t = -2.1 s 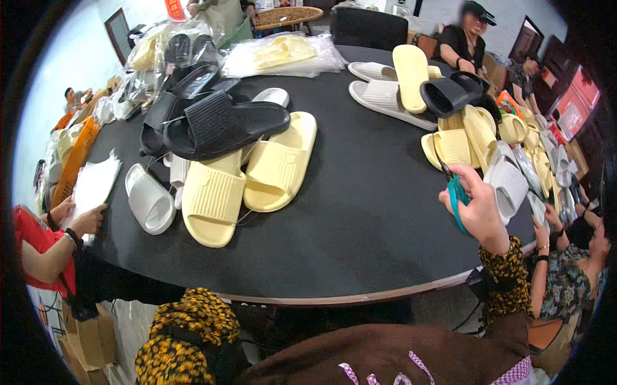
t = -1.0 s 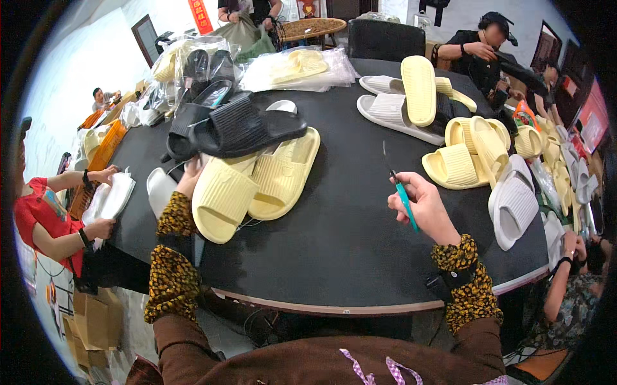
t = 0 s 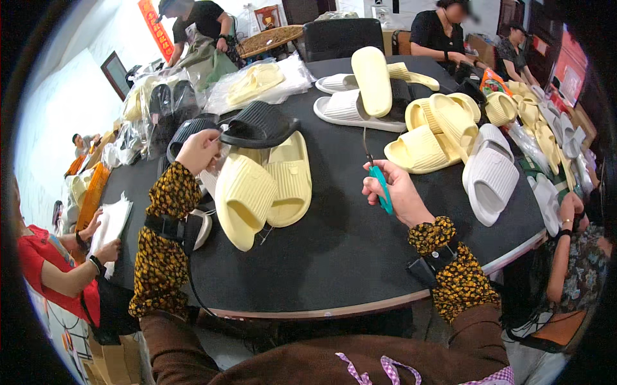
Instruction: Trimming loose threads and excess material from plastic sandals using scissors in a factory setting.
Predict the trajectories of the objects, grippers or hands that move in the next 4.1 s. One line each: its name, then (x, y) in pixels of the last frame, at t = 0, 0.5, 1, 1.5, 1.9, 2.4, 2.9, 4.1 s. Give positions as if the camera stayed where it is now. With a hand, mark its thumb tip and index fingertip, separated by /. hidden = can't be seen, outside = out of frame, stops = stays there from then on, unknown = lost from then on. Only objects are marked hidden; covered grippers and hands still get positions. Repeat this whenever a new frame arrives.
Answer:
teal-handled scissors: (376, 175) (384, 166) (442, 142) (380, 193) (342, 249) (346, 241) (356, 224) (390, 253)
black sandal: (258, 126) (298, 101) (381, 185) (362, 180) (367, 187) stops
black sandal: (190, 133) (245, 116) (312, 179) (306, 177) (308, 177) (308, 177) (308, 177) (320, 169)
thin clear plastic string: hidden hidden (346, 219) (319, 210) (305, 208) (304, 217) (314, 196) (340, 217)
left hand: (215, 143)/(216, 136) (256, 58)/(263, 65) (331, 221)/(334, 218) (287, 198)/(288, 198) (271, 192)/(276, 194) (272, 210)/(279, 214) (279, 210)/(289, 211) (302, 205)/(310, 203)
right hand: (366, 180)/(365, 170) (375, 170)/(373, 161) (437, 134)/(429, 129) (379, 201)/(361, 195) (339, 258)/(326, 257) (340, 245)/(330, 249) (350, 225)/(339, 224) (385, 262)/(374, 254)

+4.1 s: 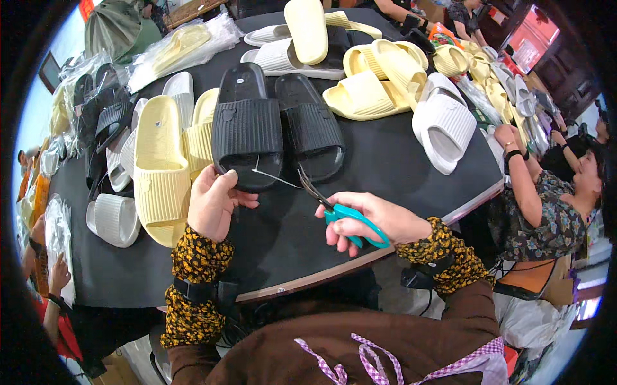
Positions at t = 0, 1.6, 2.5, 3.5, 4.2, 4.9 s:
teal-handled scissors: (339, 214) (352, 95) (338, 116) (350, 108) (357, 103) (364, 109)
black sandal: (308, 127) (310, 102) (237, 37) (313, 37) (312, 41) outside
black sandal: (247, 125) (259, 144) (301, 68) (320, 105) (323, 108) (359, 28)
left hand: (231, 170)/(240, 167) (277, 108)/(269, 96) (271, 64)/(242, 52) (296, 69)/(295, 69) (294, 72)/(292, 71) outside
right hand: (336, 225)/(321, 216) (340, 95)/(350, 78) (338, 127)/(348, 101) (346, 115)/(358, 93) (347, 110)/(359, 90) (349, 107)/(360, 90)

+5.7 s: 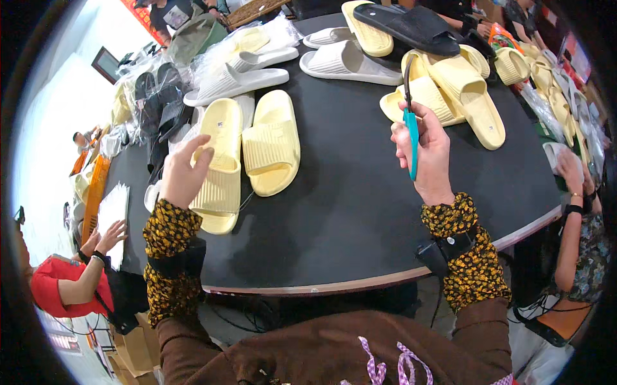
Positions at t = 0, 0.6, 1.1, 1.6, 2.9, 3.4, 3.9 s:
teal-handled scissors: (411, 123) (405, 126) (401, 126) (365, 161) (358, 184) (364, 180) (371, 173)
yellow sandal: (218, 164) (218, 164) (255, 167) (287, 179) stops
yellow sandal: (271, 143) (271, 143) (318, 146) (319, 149) (326, 150) stops
left hand: (208, 151)/(205, 136) (250, 205)/(246, 191) (309, 183)/(314, 176) (286, 164)/(289, 162) (276, 194)/(280, 197) (182, 256)/(188, 256) (186, 296)/(188, 297)
right hand: (396, 126)/(399, 105) (392, 130)/(395, 107) (386, 131)/(390, 112) (361, 176)/(345, 158) (351, 191)/(339, 196) (360, 183)/(346, 182) (369, 173)/(358, 174)

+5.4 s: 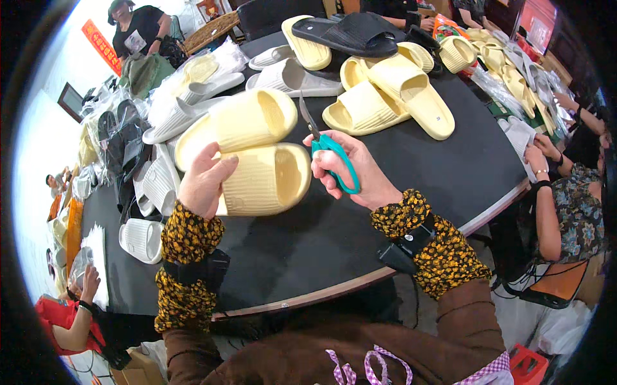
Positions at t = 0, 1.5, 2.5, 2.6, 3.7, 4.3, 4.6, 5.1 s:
teal-handled scissors: (324, 147) (313, 162) (315, 157) (315, 157) (321, 155) (358, 129) (369, 124) (395, 113)
yellow sandal: (255, 180) (260, 180) (261, 188) (261, 188) (264, 188) (266, 187) (261, 197) (214, 220)
yellow sandal: (238, 123) (227, 128) (241, 128) (241, 128) (245, 123) (252, 128) (263, 135) (301, 149)
left hand: (236, 159)/(240, 146) (248, 179)/(235, 148) (256, 190)/(249, 156) (255, 190)/(249, 155) (259, 191)/(255, 156) (266, 189)/(266, 163) (266, 201)/(275, 169) (235, 243)/(241, 227)
right hand: (315, 157)/(306, 151) (310, 172)/(312, 149) (311, 163)/(316, 136) (311, 163)/(315, 135) (313, 164)/(319, 135) (333, 136)/(350, 109) (353, 130)/(358, 107) (382, 119)/(381, 98)

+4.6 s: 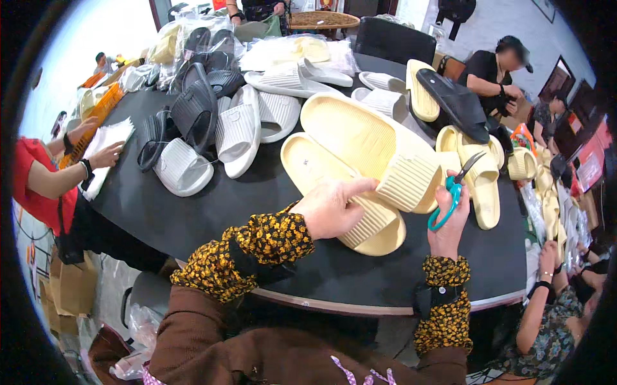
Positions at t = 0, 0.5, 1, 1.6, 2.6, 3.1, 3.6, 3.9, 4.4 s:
teal-handled scissors: (452, 190) (473, 192) (472, 210) (430, 206) (411, 218) (474, 230) (515, 285) (509, 278) (507, 267)
yellow sandal: (342, 197) (294, 194) (298, 208) (299, 220) (325, 208) (415, 195) (507, 209) (530, 236) (530, 236)
yellow sandal: (374, 149) (377, 181) (369, 228) (339, 218) (369, 216) (456, 216) (510, 237) (531, 252) (531, 252)
left hand: (350, 204)/(371, 183) (310, 225)/(325, 215) (291, 237)/(311, 225) (266, 231)/(279, 186) (275, 224)/(292, 185) (264, 197)/(275, 167) (218, 151)/(216, 137) (207, 165)/(206, 152) (229, 166)/(225, 158)
right hand: (440, 187)/(450, 172) (464, 192)/(469, 175) (460, 216)/(466, 195) (420, 213)/(421, 198) (400, 222)/(405, 205) (467, 230)/(465, 218) (518, 273)/(521, 270) (511, 266)/(515, 263) (503, 258)/(510, 248)

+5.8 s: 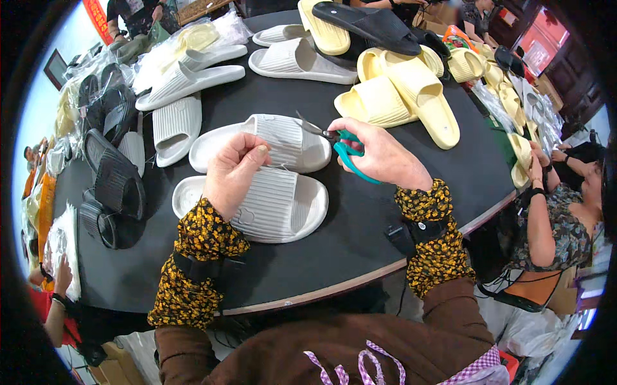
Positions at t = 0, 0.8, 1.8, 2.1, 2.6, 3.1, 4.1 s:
teal-handled scissors: (339, 142) (341, 157) (334, 152) (339, 140) (335, 142) (336, 139) (333, 144)
thin clear plastic string: (280, 147) (290, 150) (283, 141) (278, 150) (285, 158) (348, 273) (224, 309)
left hand: (264, 149)/(268, 150) (266, 149)/(270, 149) (268, 151)/(273, 147) (250, 144)/(256, 137) (258, 158)/(264, 149) (326, 272)/(341, 264) (147, 277)/(151, 269)

